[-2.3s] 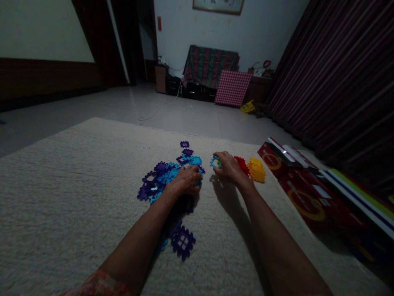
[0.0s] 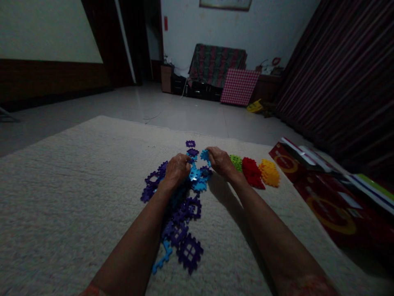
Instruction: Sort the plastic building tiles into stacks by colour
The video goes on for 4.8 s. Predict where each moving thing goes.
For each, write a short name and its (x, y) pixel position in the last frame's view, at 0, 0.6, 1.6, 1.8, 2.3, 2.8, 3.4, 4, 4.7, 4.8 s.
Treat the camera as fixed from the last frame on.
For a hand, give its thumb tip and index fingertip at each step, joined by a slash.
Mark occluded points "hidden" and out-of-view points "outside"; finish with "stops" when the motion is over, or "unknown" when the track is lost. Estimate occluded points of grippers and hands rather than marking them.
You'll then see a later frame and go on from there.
light blue tile: (206, 156) (215, 191) (212, 162) (212, 162) hidden hidden (213, 164) hidden hidden hidden
light blue frame tile: hidden (192, 159) (192, 159) (192, 159) (189, 157) (189, 156) (212, 153) (212, 160) stops
left hand: (186, 163)/(190, 160) (186, 164)/(191, 161) (183, 161)/(188, 158) (182, 159)/(187, 157) (181, 157)/(185, 154) (186, 154)/(188, 159) (187, 155)/(189, 153) (184, 156)/(187, 153) (180, 154)/(182, 150) (180, 154)/(182, 150)
right hand: (210, 153)/(204, 152) (220, 200)/(211, 186) (213, 168)/(208, 158) (214, 168)/(209, 158) (196, 160)/(192, 159) (194, 165)/(190, 162) (214, 157)/(209, 147) (213, 165)/(208, 154) (187, 186)/(184, 176) (188, 184)/(186, 174)

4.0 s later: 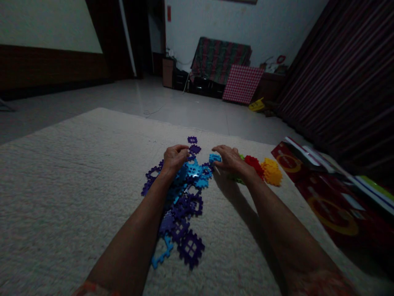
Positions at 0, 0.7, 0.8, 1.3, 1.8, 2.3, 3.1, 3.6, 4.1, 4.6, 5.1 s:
light blue window tile: (194, 170) (190, 170) (190, 169) (194, 170) (200, 162) (214, 156) (217, 157) (217, 157) (217, 157) hidden hidden
light blue cut-out tile: hidden hidden hidden hidden hidden (193, 162) (186, 164) (189, 163) (195, 155) (202, 154) (216, 156)
right hand: (215, 162)/(211, 151) (188, 182)/(185, 172) (190, 181)/(188, 170) (197, 175)/(195, 168) (203, 168)/(202, 159) (218, 160)/(216, 151) (191, 167)/(187, 163) (194, 166)/(190, 165) (196, 156)/(195, 152) (202, 162)/(199, 149) (219, 162)/(214, 151)

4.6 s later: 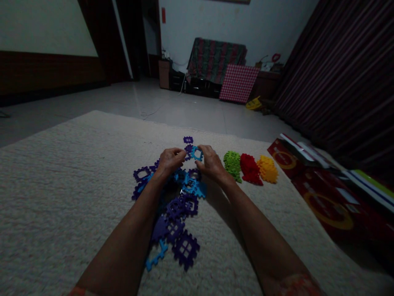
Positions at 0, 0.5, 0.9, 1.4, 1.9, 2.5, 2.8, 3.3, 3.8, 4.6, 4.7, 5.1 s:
light blue cut-out tile: (196, 153) (211, 156) stops
light blue tile: hidden hidden hidden hidden hidden hidden hidden hidden (176, 164) (179, 155) (178, 156) (184, 155)
left hand: (185, 153)/(187, 155) (184, 154)/(187, 153) (183, 153)/(186, 152) (175, 147)/(177, 145) (176, 146)/(177, 144) (176, 151)/(178, 146) (173, 150)/(175, 145) (166, 158)/(169, 154) (170, 167)/(174, 166) (179, 150)/(180, 151) (181, 152)/(181, 150) (185, 159)/(188, 150)
right hand: (197, 161)/(195, 148) (215, 161)/(210, 150) (212, 163)/(207, 149) (213, 163)/(207, 150) (190, 156)/(185, 154) (184, 148)/(184, 146) (184, 151)/(182, 148) (177, 162)/(176, 158) (177, 165)/(176, 163) (181, 155)/(180, 153) (179, 158)/(177, 156) (183, 163)/(182, 154)

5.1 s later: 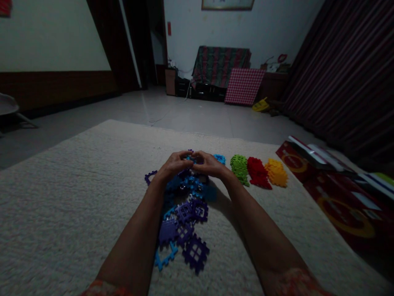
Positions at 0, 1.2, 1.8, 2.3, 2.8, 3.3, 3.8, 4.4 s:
light blue tile: (191, 160) (218, 157) stops
light blue window tile: hidden hidden hidden (193, 185) (187, 178) (188, 178) (218, 176) (217, 178)
left hand: (193, 163)/(195, 154) (188, 153)/(186, 150) (183, 150)/(185, 145) (163, 176)/(163, 168) (174, 173)/(174, 169) (176, 174)/(177, 170) stops
right hand: (190, 166)/(189, 158) (219, 163)/(216, 156) (209, 180)/(203, 171) (193, 188)/(193, 176) (192, 189)/(191, 178) (192, 184)/(193, 183) (223, 175)/(222, 170) (217, 183)/(215, 175)

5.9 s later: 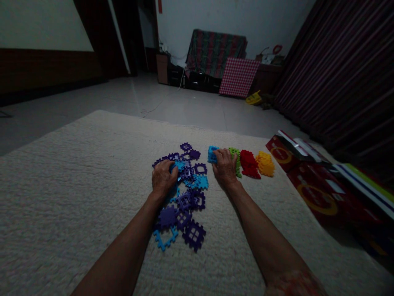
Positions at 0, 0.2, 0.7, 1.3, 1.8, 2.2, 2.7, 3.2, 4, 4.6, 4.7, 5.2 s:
left hand: (175, 167)/(176, 164) (174, 168)/(176, 164) (176, 169)/(179, 166) (176, 165)/(179, 162) (170, 166)/(172, 162) (177, 174)/(177, 165) (177, 172)/(176, 163) stops
right hand: (216, 163)/(212, 152) (212, 164)/(206, 156) (184, 175)/(181, 166) (195, 169)/(195, 164) (184, 175)/(181, 170) (191, 169)/(189, 164) (189, 173)/(185, 169) (199, 164)/(195, 160) (214, 160)/(213, 151) (215, 159)/(212, 153) (215, 159)/(213, 152) (215, 157)/(213, 148)

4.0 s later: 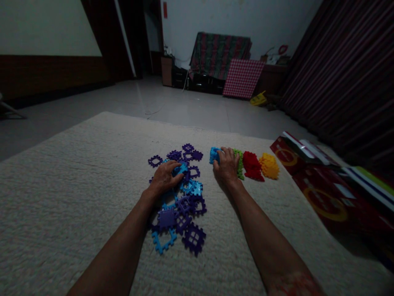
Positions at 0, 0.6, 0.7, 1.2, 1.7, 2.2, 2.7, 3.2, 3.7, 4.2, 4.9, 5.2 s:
light blue frame tile: hidden hidden hidden hidden (183, 167) (197, 160) (216, 152) stops
left hand: (181, 174)/(183, 167) (182, 174)/(183, 167) (182, 174)/(183, 167) (181, 173)/(183, 164) (185, 173)/(182, 151) (188, 174)/(188, 155) (185, 171)/(187, 161) (183, 169)/(186, 162) (170, 164)/(173, 160) (180, 172)/(182, 170) (182, 167)/(187, 161) (181, 167)/(184, 156)
right hand: (216, 161)/(215, 152) (217, 160)/(214, 154) (217, 160)/(215, 153) (217, 158)/(215, 149) (195, 169)/(187, 165) (201, 162)/(200, 156) (219, 160)/(213, 155) (218, 160)/(213, 155) (199, 166)/(193, 162) (189, 174)/(184, 167) (193, 167)/(188, 163) (193, 171)/(186, 160)

